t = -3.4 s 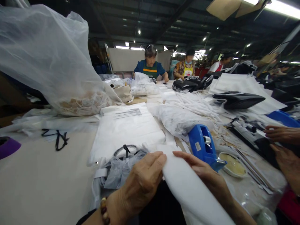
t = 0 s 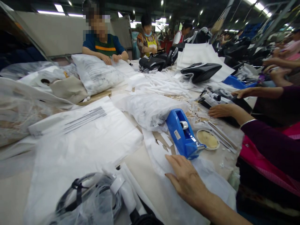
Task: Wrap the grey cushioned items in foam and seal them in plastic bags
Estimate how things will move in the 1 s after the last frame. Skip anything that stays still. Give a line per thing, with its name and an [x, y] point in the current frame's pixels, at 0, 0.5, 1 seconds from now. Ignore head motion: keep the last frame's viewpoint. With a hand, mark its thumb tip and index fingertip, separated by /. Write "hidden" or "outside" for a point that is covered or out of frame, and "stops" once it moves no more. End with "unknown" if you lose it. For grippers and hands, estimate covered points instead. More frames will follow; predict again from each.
white foam strip: [164, 172] outside hidden
right hand: [170, 174]/[164, 160] outside unknown

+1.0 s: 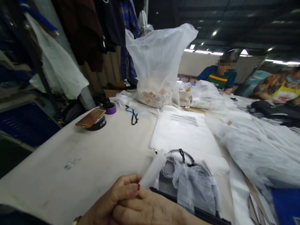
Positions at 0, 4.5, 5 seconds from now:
white foam strip: [151, 175] [160, 159] [132, 197]
left hand: [138, 184]/[143, 181] [161, 177]/[162, 176] [129, 199]/[141, 189]

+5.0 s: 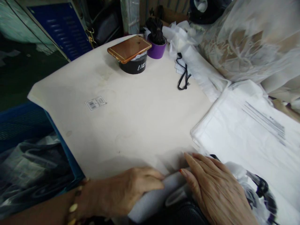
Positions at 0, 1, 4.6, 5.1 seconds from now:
white foam strip: [157, 195] [174, 187] [199, 179] [199, 179]
left hand: [152, 194]/[172, 195] [168, 210]/[178, 219] unknown
right hand: [186, 172]/[184, 159] [182, 168]/[179, 165] outside [259, 190]/[258, 194]

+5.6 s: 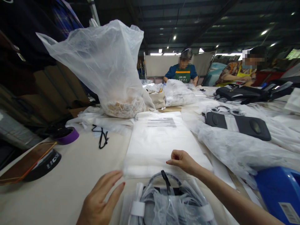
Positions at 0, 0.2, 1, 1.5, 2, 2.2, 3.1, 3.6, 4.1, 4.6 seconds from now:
translucent plastic bag with printed text: [162, 139] [163, 140] [163, 141] [159, 141] [159, 142] [160, 143] [162, 160] stops
right hand: [167, 162]/[175, 162] [165, 163]/[172, 162] [168, 156]/[173, 160] [199, 163]/[195, 165] [197, 160]/[199, 160] [195, 162]/[199, 163] [213, 206]/[211, 210] [217, 208]/[209, 204] [212, 208]/[207, 206] [209, 196]/[212, 201]

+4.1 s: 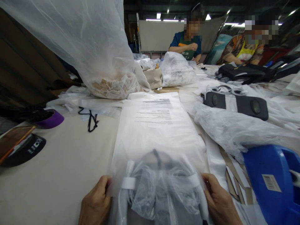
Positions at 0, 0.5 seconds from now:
left hand: [108, 187]/[111, 187] [119, 177]/[111, 180]
right hand: [202, 182]/[198, 180] [201, 173]/[203, 176]

